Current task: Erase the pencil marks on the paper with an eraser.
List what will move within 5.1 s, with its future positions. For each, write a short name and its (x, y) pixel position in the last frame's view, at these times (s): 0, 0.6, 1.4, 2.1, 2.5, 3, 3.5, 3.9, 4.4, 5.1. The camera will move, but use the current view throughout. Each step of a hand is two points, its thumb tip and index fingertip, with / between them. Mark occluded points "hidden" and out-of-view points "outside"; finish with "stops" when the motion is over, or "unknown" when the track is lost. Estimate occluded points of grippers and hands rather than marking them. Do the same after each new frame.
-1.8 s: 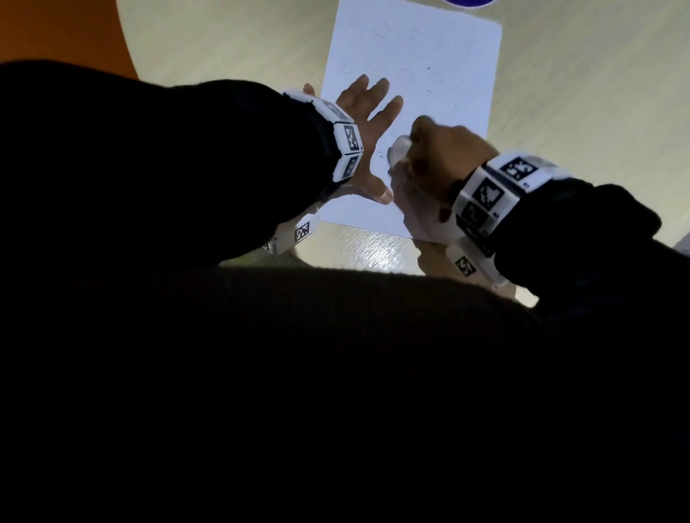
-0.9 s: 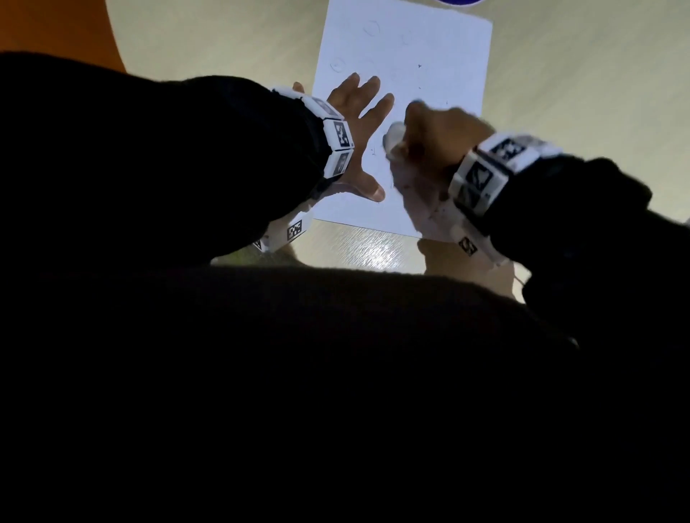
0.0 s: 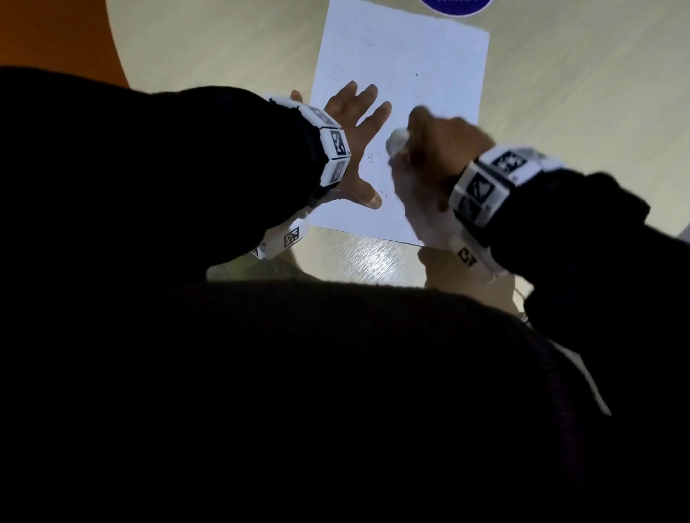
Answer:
white eraser: (398, 140) (399, 128) (387, 110) (382, 103) (373, 118) (390, 83) (377, 119) (393, 112) stops
left hand: (380, 198)/(382, 100) (379, 199)/(375, 97) (380, 166)/(375, 76) (373, 167)/(365, 67) (374, 170)/(365, 71) (375, 170)/(365, 72) (374, 168)/(363, 71) (382, 168)/(366, 72) stops
right hand: (402, 144)/(418, 143) (401, 134)/(415, 120) (397, 100)/(410, 101) (387, 104)/(402, 98) (383, 108)/(397, 99) (400, 79)/(411, 69) (383, 113)/(397, 105) (398, 110)/(412, 98) (401, 114)/(417, 104) (398, 121)/(416, 109)

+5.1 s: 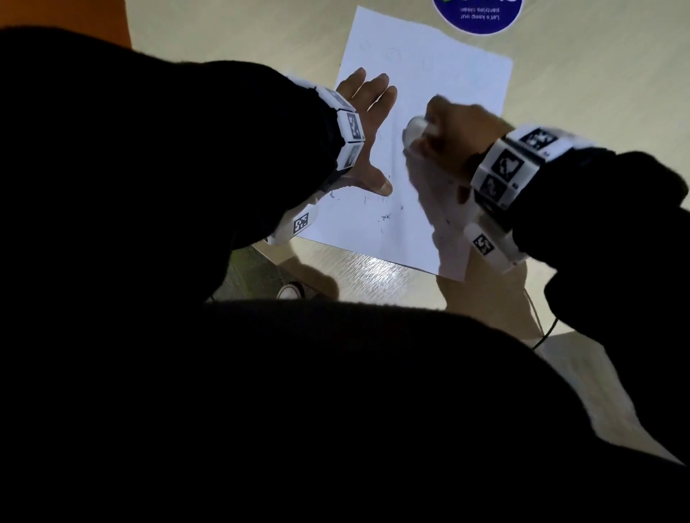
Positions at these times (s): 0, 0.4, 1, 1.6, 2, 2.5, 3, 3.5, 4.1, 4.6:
white eraser: (416, 130) (399, 141) (411, 112) (394, 119) (379, 117) (379, 109) (372, 118) (380, 118) (374, 146) (387, 116)
left hand: (397, 186)/(386, 87) (394, 188)/(397, 93) (393, 190)/(386, 90) (355, 186)/(362, 84) (361, 186)/(367, 87) (362, 183)/(369, 84) (360, 186)/(367, 85) (363, 182)/(369, 84) stops
right hand: (416, 140)/(434, 129) (405, 140)/(420, 132) (409, 122)/(422, 114) (389, 126)/(405, 118) (378, 123)/(392, 117) (375, 118)/(394, 105) (373, 126)/(389, 119) (382, 123)/(396, 111) (379, 148)/(392, 137) (385, 120)/(401, 106)

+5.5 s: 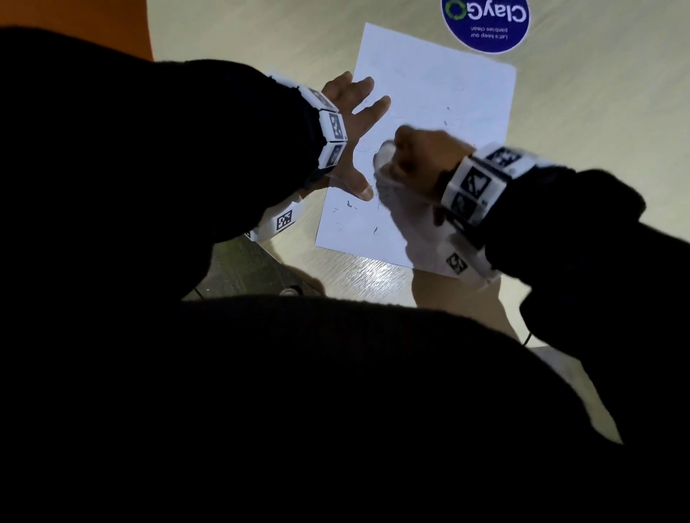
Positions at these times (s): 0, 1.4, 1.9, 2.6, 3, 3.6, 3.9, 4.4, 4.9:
white eraser: (385, 155) (387, 170) (374, 188) (374, 185) (371, 182) (373, 182) (393, 148) (378, 197) (386, 180)
left hand: (375, 195)/(381, 95) (368, 223)/(374, 127) (367, 224)/(373, 127) (368, 225)/(367, 123) (369, 227)/(366, 124) (366, 225)/(366, 122) (368, 225)/(368, 121) stops
right hand: (394, 155)/(403, 148) (383, 178)/(397, 163) (380, 184)/(391, 170) (376, 192)/(389, 183) (375, 186)/(388, 175) (380, 188)/(390, 179) (390, 165)/(403, 158) (382, 205)/(393, 195) (392, 177)/(403, 168)

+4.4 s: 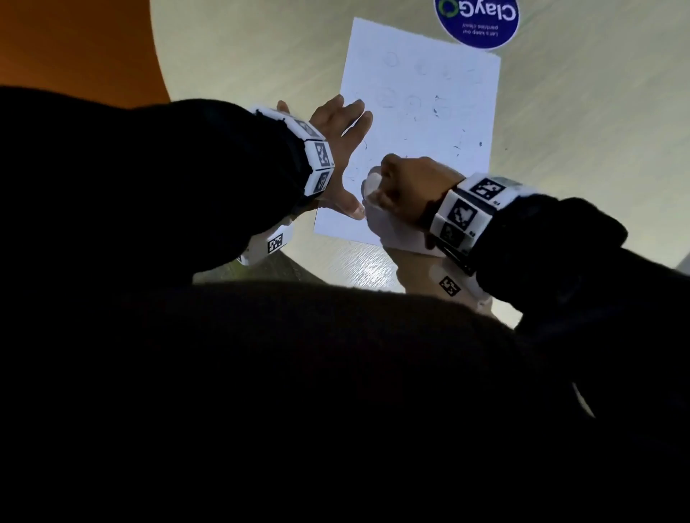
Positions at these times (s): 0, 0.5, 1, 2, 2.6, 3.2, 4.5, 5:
white eraser: (373, 184) (381, 168) (391, 146) (393, 139) (380, 184) (391, 145) (385, 184) (393, 137)
left hand: (362, 212)/(364, 113) (367, 211)/(365, 111) (365, 211)/(366, 111) (374, 215)/(379, 122) (372, 213)/(378, 122) (374, 215)/(380, 123) (373, 214)/(373, 121) (345, 211)/(358, 117)
right hand: (376, 191)/(388, 183) (386, 164)/(397, 157) (387, 153)/(401, 145) (388, 135)/(401, 135) (380, 195)/(394, 188) (393, 141)/(403, 144) (394, 175)/(402, 175) (393, 136)/(408, 130)

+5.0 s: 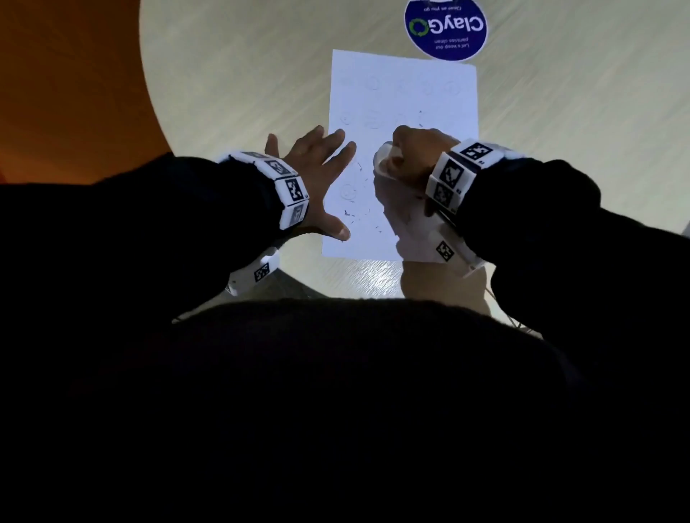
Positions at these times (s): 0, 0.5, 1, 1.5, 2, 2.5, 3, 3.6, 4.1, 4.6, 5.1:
white eraser: (384, 155) (386, 168) (359, 157) (354, 173) (363, 186) (355, 182) (352, 159) (348, 187) (360, 148) (351, 196) (356, 178)
right hand: (384, 155)/(397, 147) (389, 175)/(400, 167) (357, 160)/(371, 156) (362, 192)/(370, 184) (365, 195)/(376, 188) (361, 182)/(371, 178) (352, 161)/(365, 159) (352, 188)/(363, 181) (358, 154)/(371, 153) (355, 197)/(365, 192) (361, 177)/(372, 170)

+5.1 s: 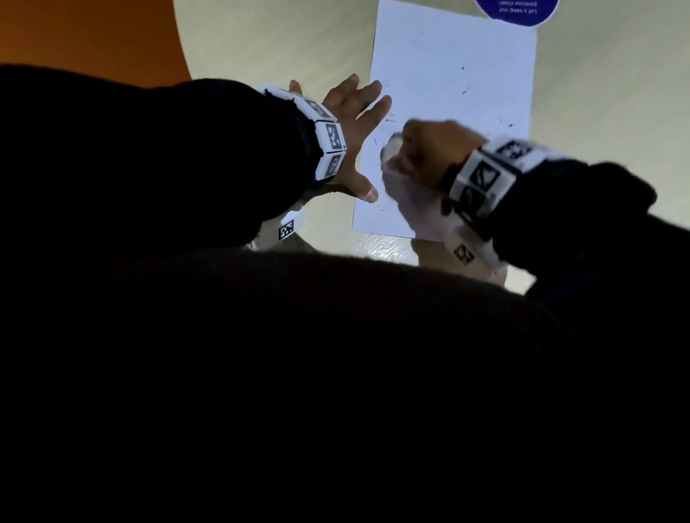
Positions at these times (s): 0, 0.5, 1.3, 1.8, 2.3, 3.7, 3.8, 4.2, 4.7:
white eraser: (392, 150) (400, 128) (404, 114) (408, 91) (385, 132) (388, 115) (402, 90) (403, 98) (398, 133)
left hand: (375, 196)/(381, 97) (376, 196)/(381, 98) (378, 178)/(382, 92) (386, 172)/(392, 73) (381, 171)/(385, 67) (382, 178)/(383, 69) (384, 179)/(385, 70) (378, 173)/(384, 66) (379, 175)/(383, 68)
right hand: (399, 149)/(410, 142) (405, 129)/(416, 128) (401, 118)/(417, 115) (406, 106)/(418, 105) (392, 127)/(403, 124) (391, 116)/(405, 113) (399, 100)/(414, 99) (400, 111)/(415, 105) (398, 136)/(412, 134)

